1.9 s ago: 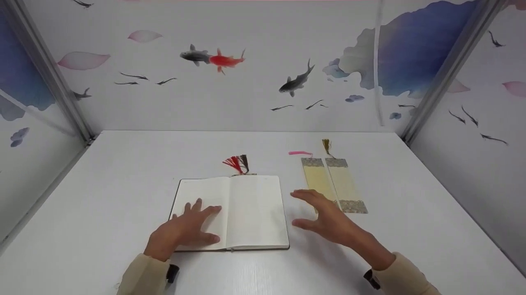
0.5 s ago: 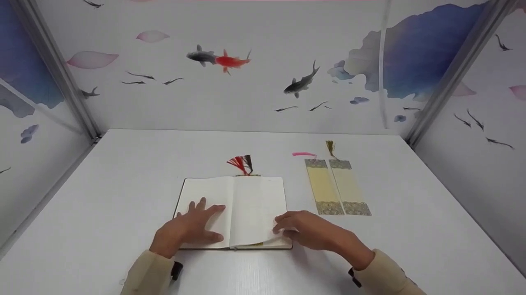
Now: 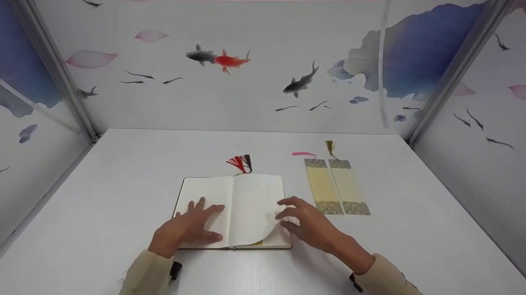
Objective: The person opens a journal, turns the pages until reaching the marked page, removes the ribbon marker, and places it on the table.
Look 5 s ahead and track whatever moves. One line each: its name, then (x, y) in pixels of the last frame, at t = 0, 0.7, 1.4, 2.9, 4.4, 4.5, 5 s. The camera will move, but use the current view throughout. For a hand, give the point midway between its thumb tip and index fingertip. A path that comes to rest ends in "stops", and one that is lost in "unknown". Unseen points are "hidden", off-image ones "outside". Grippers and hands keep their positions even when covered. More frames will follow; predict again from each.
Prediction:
bright yellow bookmark with red tassel: (237, 162) (237, 162) (237, 162) (237, 162) (251, 211) (251, 211) (260, 197)
right hand: (282, 221) (285, 196) (263, 196) (244, 222) (263, 206) (264, 209) (269, 195)

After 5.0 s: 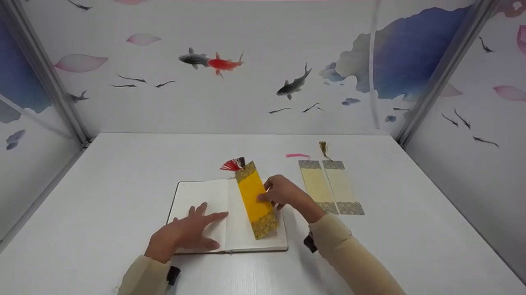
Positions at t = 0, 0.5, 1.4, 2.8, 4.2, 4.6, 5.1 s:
bright yellow bookmark with red tassel: (256, 199) (272, 174) (343, 144) (364, 186) stops
right hand: (264, 197) (285, 172) (357, 148) (376, 193) (278, 213) (264, 227) (263, 238)

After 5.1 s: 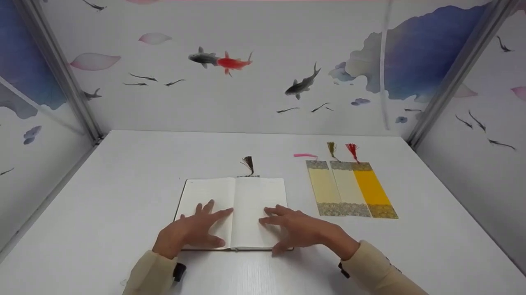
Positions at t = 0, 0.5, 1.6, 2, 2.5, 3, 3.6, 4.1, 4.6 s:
cream bookmark with dark brown tassel: (249, 163) (249, 163) (249, 163) (249, 163) (249, 163) (249, 163) (249, 163) (249, 209) (256, 208)
right hand: (269, 237) (279, 226) (284, 199) (272, 189) (239, 217) (237, 226) (240, 223) (259, 213) (268, 212)

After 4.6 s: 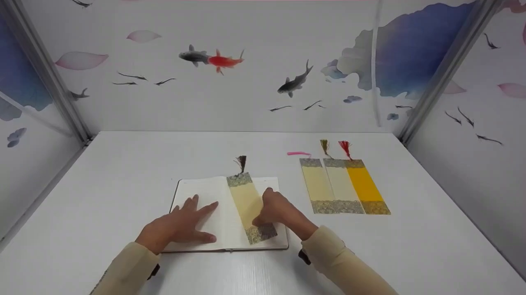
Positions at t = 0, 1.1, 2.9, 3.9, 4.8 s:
cream bookmark with dark brown tassel: (250, 207) (300, 175) hidden (392, 186) (392, 186)
left hand: (221, 220) (221, 221) (221, 221) (203, 220) (179, 199)
right hand: (262, 211) (315, 180) unknown

